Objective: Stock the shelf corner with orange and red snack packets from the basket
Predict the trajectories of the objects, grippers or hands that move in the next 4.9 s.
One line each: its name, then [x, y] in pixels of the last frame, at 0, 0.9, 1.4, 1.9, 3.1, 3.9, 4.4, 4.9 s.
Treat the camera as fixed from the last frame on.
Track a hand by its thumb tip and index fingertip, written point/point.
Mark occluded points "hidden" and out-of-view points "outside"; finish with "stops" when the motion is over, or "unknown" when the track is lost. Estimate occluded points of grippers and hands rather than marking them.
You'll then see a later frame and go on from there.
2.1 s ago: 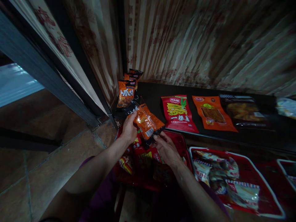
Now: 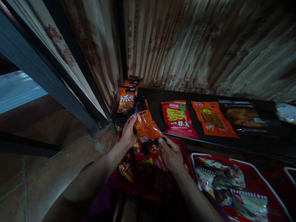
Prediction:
orange and black snack packet: [145, 125] [148, 131] [145, 130] [152, 130] [154, 124] [154, 97] [149, 87] [148, 88]
left hand: [136, 115]/[138, 116] [143, 119]/[144, 120] unknown
right hand: [159, 139]/[157, 134] [162, 141]/[160, 129] [141, 156]/[151, 132] [151, 143]/[159, 128] [156, 136]/[155, 130] [156, 103]/[155, 104] [151, 90]/[150, 91] [151, 91]/[152, 91]

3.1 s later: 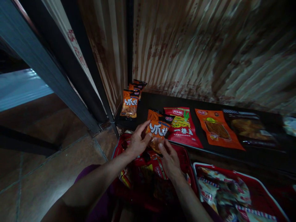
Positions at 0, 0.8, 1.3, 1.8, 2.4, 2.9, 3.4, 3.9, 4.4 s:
orange and black snack packet: [158, 129] [159, 102] [153, 92] [152, 92] [153, 92] [152, 92] [154, 90] stops
left hand: [151, 133]/[150, 121] [152, 108]/[151, 101] [150, 102]/[149, 95] [150, 102]/[148, 96] [150, 103]/[148, 97] [150, 103]/[148, 97] [152, 103]/[151, 96] stops
right hand: [160, 143]/[158, 136] [161, 108]/[159, 109] [155, 95]/[154, 96] [155, 96]/[156, 96] [155, 97]/[158, 93] [156, 96]/[160, 93] [144, 88]/[144, 84] stops

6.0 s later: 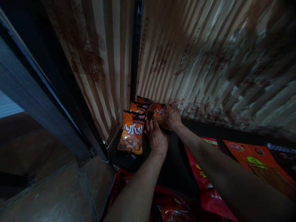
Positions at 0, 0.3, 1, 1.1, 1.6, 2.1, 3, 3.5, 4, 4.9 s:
left hand: [159, 132]/[158, 122] [161, 132]/[158, 120] [137, 153]/[128, 136] [136, 151]/[128, 133] [132, 152]/[128, 132] [134, 151]/[128, 132] outside unknown
right hand: [162, 110]/[165, 104] [168, 115]/[163, 109] [142, 132]/[144, 127] [141, 133]/[142, 129] [140, 142]/[138, 137] [148, 128]/[146, 125] outside outside unknown

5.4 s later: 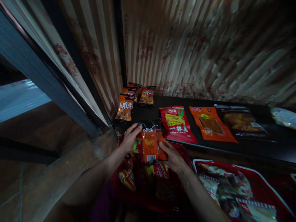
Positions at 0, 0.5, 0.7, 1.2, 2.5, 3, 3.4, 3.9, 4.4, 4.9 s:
orange and black snack packet: [152, 143] [149, 140] [147, 139] [150, 135] [148, 126] [147, 126] [148, 130] [152, 141] [153, 140] [151, 139]
left hand: [140, 127]/[138, 124] [142, 121]/[141, 123] [140, 120]/[140, 122] [146, 131]/[146, 126] [144, 127]/[142, 121] [145, 129]/[143, 121] [132, 117]/[133, 116] [140, 124]/[140, 122] [142, 124]/[140, 123] [142, 122]/[137, 123]
right hand: [158, 142]/[155, 138] [154, 139]/[152, 135] [153, 141]/[151, 135] [156, 136]/[155, 133] [154, 141]/[157, 138] [160, 140]/[158, 134] [163, 143]/[160, 136] [168, 150]/[165, 142] [168, 148]/[166, 142] [168, 146]/[173, 147]

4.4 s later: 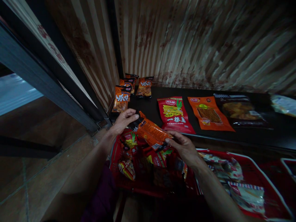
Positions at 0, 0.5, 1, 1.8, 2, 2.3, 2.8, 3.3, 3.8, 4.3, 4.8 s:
orange and black snack packet: [151, 132] [149, 131] [149, 132] [149, 134] [149, 133] [152, 129] [151, 128] [147, 130] [142, 131] [141, 133] [146, 132]
right hand: [165, 139]/[164, 133] [166, 137]/[171, 138] [167, 137]/[164, 135] [160, 139]/[156, 133] [162, 139]/[157, 135] [164, 135]/[161, 133] [162, 135]/[160, 134] [158, 136]/[158, 127] [154, 143]/[148, 131] [142, 149]/[148, 128] [143, 144]/[152, 126]

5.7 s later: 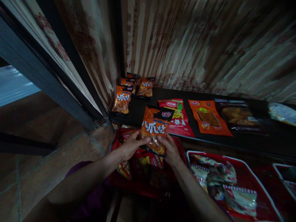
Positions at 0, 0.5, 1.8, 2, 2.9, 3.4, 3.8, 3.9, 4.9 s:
orange and black snack packet: [155, 129] [149, 134] [148, 144] [144, 146] [149, 150] [148, 149] [145, 147] [145, 144] [145, 135]
left hand: [151, 139]/[150, 133] [148, 145]/[145, 135] [140, 135]/[140, 126] [139, 126]/[138, 126] [142, 123]/[139, 127] [143, 127]/[142, 130] [139, 123]/[139, 126] [138, 122]/[138, 125] [136, 117]/[137, 120]
right hand: [158, 135]/[155, 127] [167, 127]/[167, 122] [158, 125]/[160, 127] [152, 127]/[154, 130] [157, 125]/[161, 132] [157, 124]/[159, 130] [158, 125]/[157, 129] [157, 126]/[155, 129] [150, 135]/[147, 131]

